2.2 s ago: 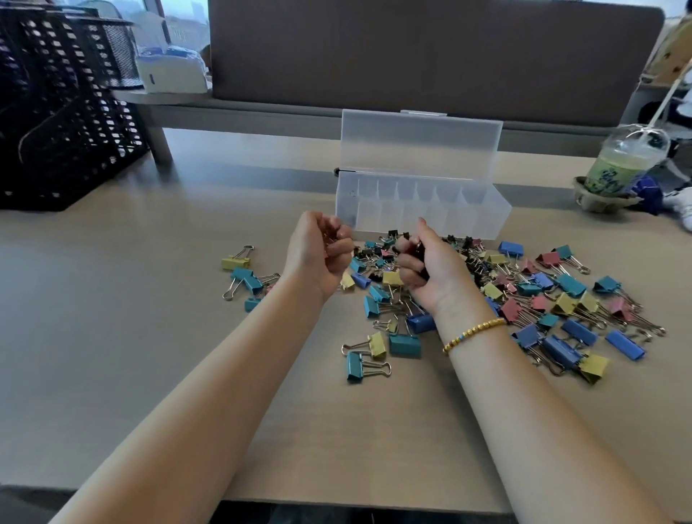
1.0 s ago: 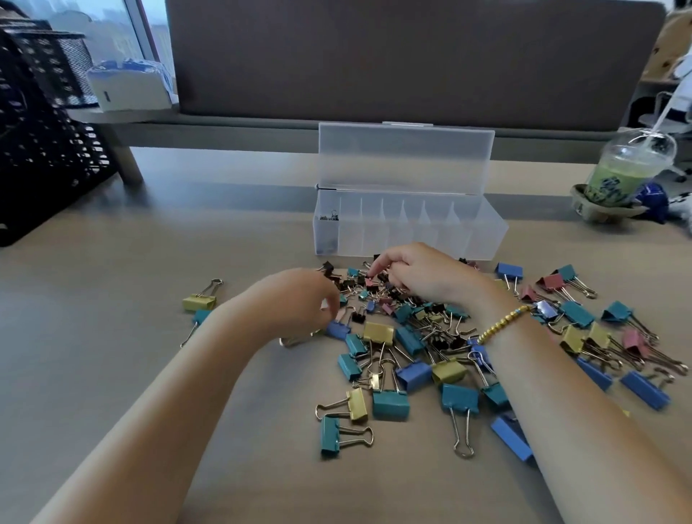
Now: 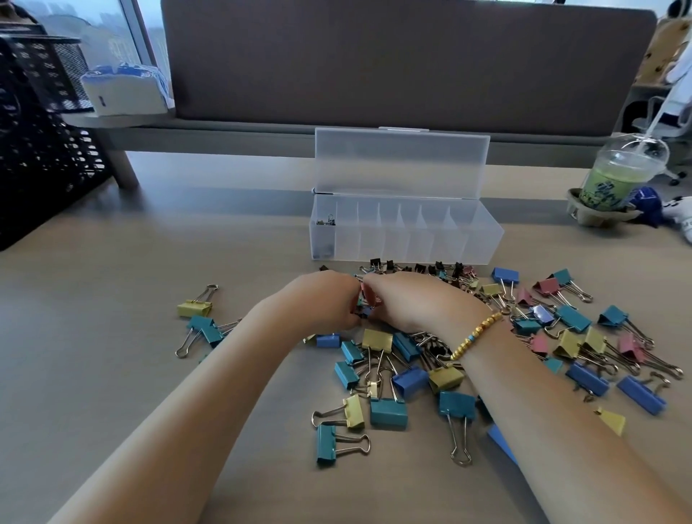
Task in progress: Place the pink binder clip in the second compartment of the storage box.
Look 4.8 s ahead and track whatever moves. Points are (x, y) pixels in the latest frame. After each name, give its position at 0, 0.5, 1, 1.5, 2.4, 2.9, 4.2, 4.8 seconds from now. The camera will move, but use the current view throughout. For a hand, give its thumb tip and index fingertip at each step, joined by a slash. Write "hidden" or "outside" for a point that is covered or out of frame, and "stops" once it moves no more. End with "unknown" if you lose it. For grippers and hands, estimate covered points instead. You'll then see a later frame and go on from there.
bunch of small binder clips with yellow ones: hidden hidden (282, 238) hidden hidden hidden (293, 249) (281, 238)
bunch of small black and blue binder clips: hidden hidden (417, 264) hidden hidden hidden hidden (416, 241)
left hand: (356, 315)/(352, 301) (355, 289)/(348, 288) (294, 226)/(296, 223) (287, 229)/(306, 239) (326, 294)/(317, 281) (320, 297)/(314, 279) (307, 231)/(311, 234) (301, 229)/(314, 218)
right hand: (368, 310)/(365, 294) (374, 304)/(375, 293) (391, 244)/(394, 258) (352, 272)/(344, 277) (339, 316)/(345, 305) (347, 308)/(359, 311) (358, 304)/(364, 309) (398, 227)/(396, 224)

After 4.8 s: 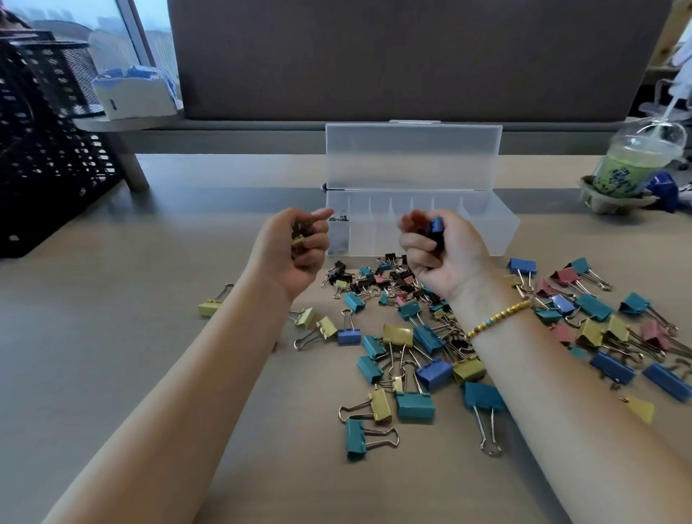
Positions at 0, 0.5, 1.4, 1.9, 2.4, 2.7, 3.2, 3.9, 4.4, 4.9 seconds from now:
bunch of small binder clips with yellow ones: (298, 236) hidden hidden hidden hidden hidden (306, 190) (323, 175) (342, 211) (339, 213)
bunch of small black and blue binder clips: (435, 233) hidden hidden hidden hidden (386, 260) (384, 181) (338, 219) (338, 219) hidden
left hand: (318, 225)/(331, 214) (330, 243)/(332, 271) (350, 292)/(335, 274) (328, 269)/(321, 269) (333, 265)/(320, 268) (317, 250)/(334, 245) (303, 177)/(308, 173) (314, 174)/(324, 164) (345, 165)/(346, 170) (346, 165)/(343, 177)
right hand: (415, 220)/(414, 217) (367, 292)/(344, 303) (348, 293)/(363, 269) (361, 282)/(372, 267) (363, 280)/(371, 260) (374, 247)/(359, 255) (384, 174)/(373, 162) (363, 178)/(350, 176) (386, 167)/(373, 159) (392, 183)/(375, 175)

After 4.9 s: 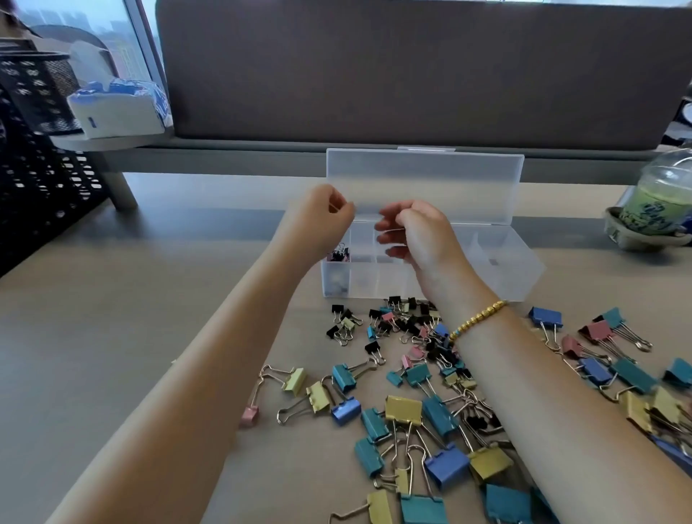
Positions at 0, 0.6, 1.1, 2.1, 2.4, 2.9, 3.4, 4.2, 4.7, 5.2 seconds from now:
bunch of small black and pink binder clips: hidden hidden hidden hidden hidden hidden hidden (344, 325) (372, 305) (405, 283)
left hand: (348, 201)/(344, 213) (344, 337)/(345, 305) (337, 333)/(343, 310) (332, 332)/(327, 314) (327, 335)/(310, 325) (325, 345)/(323, 318) (326, 323)/(324, 315) (344, 338)/(342, 322) (328, 278)/(327, 278) (337, 336)/(302, 317)
right hand: (400, 222)/(380, 213) (334, 349)/(340, 296) (331, 339)/(334, 300) (362, 325)/(352, 296) (339, 329)/(343, 306) (363, 316)/(354, 306) (368, 291)/(356, 289) (341, 321)/(337, 312) (333, 315)/(339, 310) (400, 253)/(391, 274)

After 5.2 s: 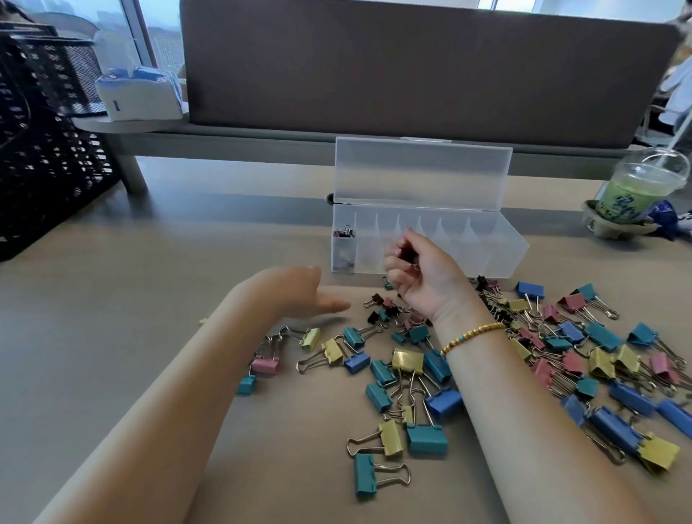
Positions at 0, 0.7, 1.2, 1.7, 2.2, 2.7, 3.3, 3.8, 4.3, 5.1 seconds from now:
bunch of small black and teal binder clips: hidden (333, 310) (332, 290) (332, 269) hidden hidden hidden hidden (366, 266) hidden
bunch of small black and pink binder clips: (409, 254) hidden hidden hidden hidden hidden hidden hidden (443, 249) hidden
left hand: (346, 303)/(312, 288) (339, 316)/(337, 296) (344, 294)/(332, 288) (343, 260)/(344, 261) (363, 248)/(376, 251) (380, 300)/(361, 280) (375, 294)/(354, 278) (367, 298)/(350, 305) (366, 266)/(366, 281) (374, 269)/(380, 274)
right hand: (404, 229)/(397, 245) (388, 318)/(384, 299) (375, 306)/(375, 289) (381, 290)/(385, 292) (386, 287)/(396, 279) (379, 290)/(391, 279) (395, 287)/(397, 289) (399, 253)/(412, 275) (431, 228)/(440, 246) (413, 318)/(412, 315)

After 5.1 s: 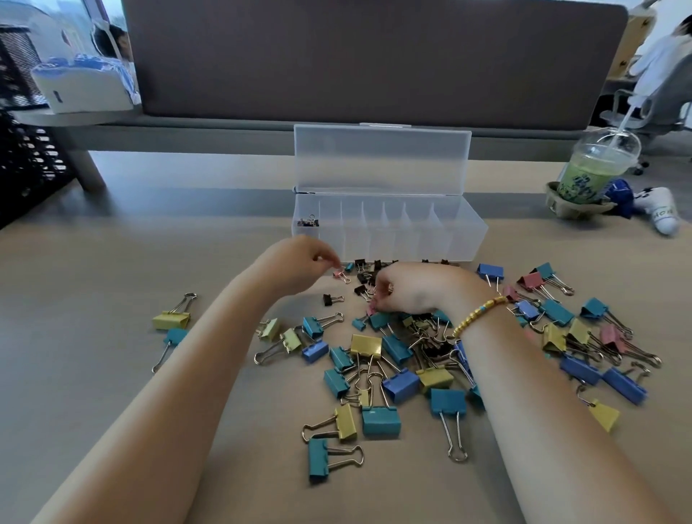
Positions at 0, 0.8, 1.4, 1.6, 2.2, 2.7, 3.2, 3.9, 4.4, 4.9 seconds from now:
bunch of small black and teal binder clips: hidden hidden hidden hidden hidden hidden hidden (342, 236) (331, 257) hidden
bunch of small black and pink binder clips: hidden hidden hidden (418, 258) hidden hidden hidden (387, 237) (417, 247) hidden
left hand: (334, 257)/(342, 262) (329, 281)/(320, 281) (324, 282)/(314, 278) (321, 284)/(316, 278) (347, 237)/(354, 254) (350, 279)/(341, 261) (344, 276)/(326, 267) (343, 249)/(350, 260) (336, 211)/(342, 248) (344, 266)/(355, 255)
right hand: (374, 303)/(374, 302) (355, 306)/(362, 306) (384, 241)/(396, 252) (394, 238)/(409, 240) (406, 244)/(390, 248) (356, 295)/(386, 255) (357, 274)/(376, 261) (385, 241)/(386, 249) (408, 215)/(407, 237) (384, 254)/(371, 250)

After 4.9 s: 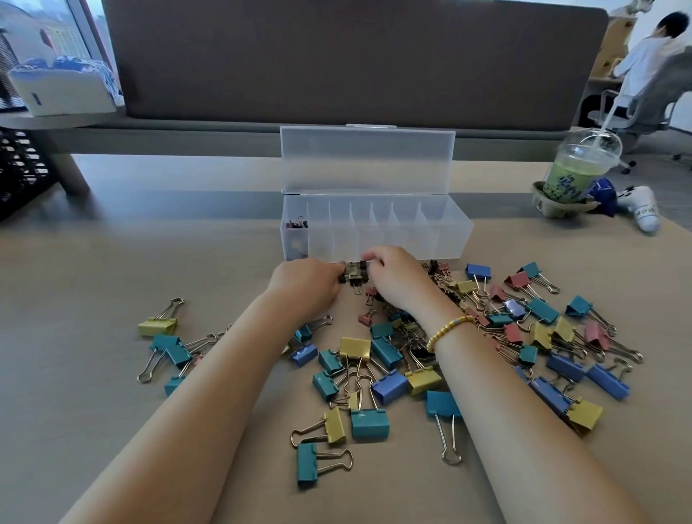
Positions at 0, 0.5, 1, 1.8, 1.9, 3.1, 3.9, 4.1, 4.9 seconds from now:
bunch of small black and teal binder clips: hidden hidden hidden hidden (327, 267) hidden (294, 245) (290, 215) (273, 168)
bunch of small black and pink binder clips: hidden hidden hidden hidden hidden hidden (396, 247) (375, 211) (297, 215)
left hand: (333, 269)/(344, 257) (342, 285)/(332, 267) (321, 280)/(316, 271) (325, 274)/(314, 270) (327, 266)/(322, 272) (324, 276)/(325, 266) (302, 228)/(308, 225) (285, 182)/(294, 200) (271, 154)/(274, 151)
right hand: (373, 256)/(360, 252) (341, 292)/(359, 285) (346, 292)/(362, 280) (370, 286)/(365, 268) (369, 287)/(365, 271) (358, 284)/(360, 269) (381, 230)/(376, 225) (363, 198)/(366, 196) (305, 174)/(294, 179)

